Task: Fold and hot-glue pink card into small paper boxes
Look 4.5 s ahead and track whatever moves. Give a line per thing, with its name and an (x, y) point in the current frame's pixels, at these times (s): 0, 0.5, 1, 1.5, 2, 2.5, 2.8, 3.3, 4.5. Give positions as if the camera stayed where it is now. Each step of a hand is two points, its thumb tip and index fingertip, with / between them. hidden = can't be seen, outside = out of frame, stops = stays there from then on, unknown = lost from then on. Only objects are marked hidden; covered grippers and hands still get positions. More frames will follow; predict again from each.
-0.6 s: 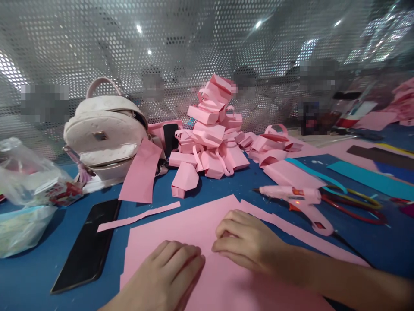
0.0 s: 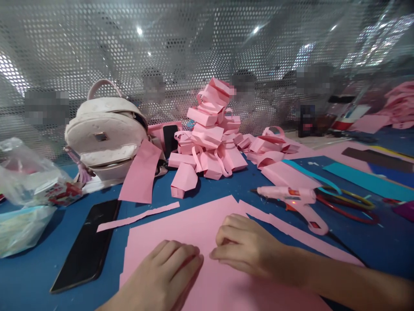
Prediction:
short pink card strip: (206, 257) (208, 255) (208, 255) (208, 254) (206, 255) (205, 254) (210, 252) stops
right hand: (217, 254)/(213, 257) (222, 248)/(219, 259) (219, 248)/(218, 257) (215, 245)/(220, 257) (207, 253)/(212, 260) (207, 253)/(215, 265) (219, 234)/(221, 246) (234, 206)/(234, 215) unknown

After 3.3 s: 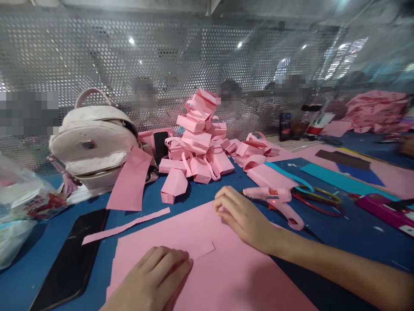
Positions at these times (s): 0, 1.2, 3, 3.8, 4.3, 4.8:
pink hot glue gun: (276, 198) (276, 198) (293, 188) (297, 189) stops

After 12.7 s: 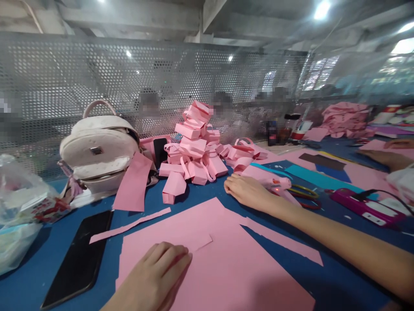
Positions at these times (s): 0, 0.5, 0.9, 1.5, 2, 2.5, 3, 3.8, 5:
right hand: (230, 188)/(230, 192) (230, 191)/(228, 196) (237, 190)/(232, 194) (232, 191)/(233, 196) (238, 192)/(236, 197) (236, 195)/(238, 201) (242, 193)/(237, 197) (246, 195)/(240, 200) (248, 196)/(241, 201)

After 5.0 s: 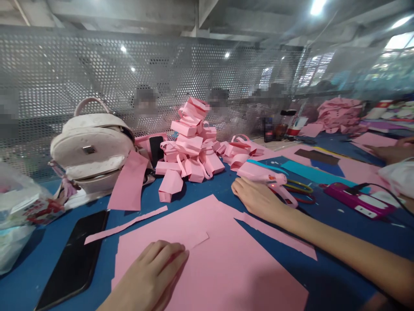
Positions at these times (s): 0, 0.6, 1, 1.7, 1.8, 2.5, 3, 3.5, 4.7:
long pink card strip: (272, 232) (272, 232) (272, 232) (272, 232) (272, 232) (272, 232) (272, 232) (272, 232) (149, 219)
left hand: (173, 270)/(191, 254) (174, 268)/(191, 253) (173, 268)/(191, 253) (172, 268)/(191, 253) (173, 269)/(191, 252) (173, 266)/(188, 254) (173, 265)/(187, 254) (169, 262)/(185, 242) (141, 216)/(142, 214)
right hand: (244, 193)/(237, 197) (236, 191)/(236, 198) (243, 195)/(236, 199) (234, 191)/(236, 198) (236, 191)/(236, 198) (230, 186)/(226, 192) (215, 189)/(216, 194) (220, 188)/(213, 191) (244, 198)/(249, 204)

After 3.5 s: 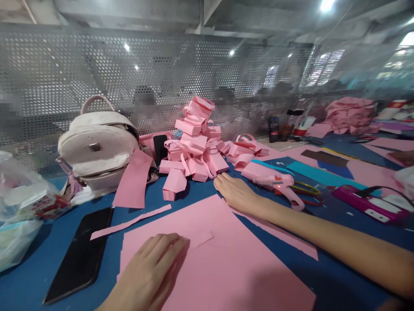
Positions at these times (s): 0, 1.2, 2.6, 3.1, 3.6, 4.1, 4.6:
long pink card strip: (272, 230) (155, 215) (121, 251) stops
left hand: (174, 260)/(190, 241) (148, 214)/(148, 212) (164, 282)/(175, 280) (168, 273)/(182, 274) (173, 240)/(171, 248) (183, 256)/(181, 250) (189, 258)/(179, 250)
right hand: (225, 187)/(218, 190) (253, 199)/(257, 205) (261, 253)/(253, 258) unknown

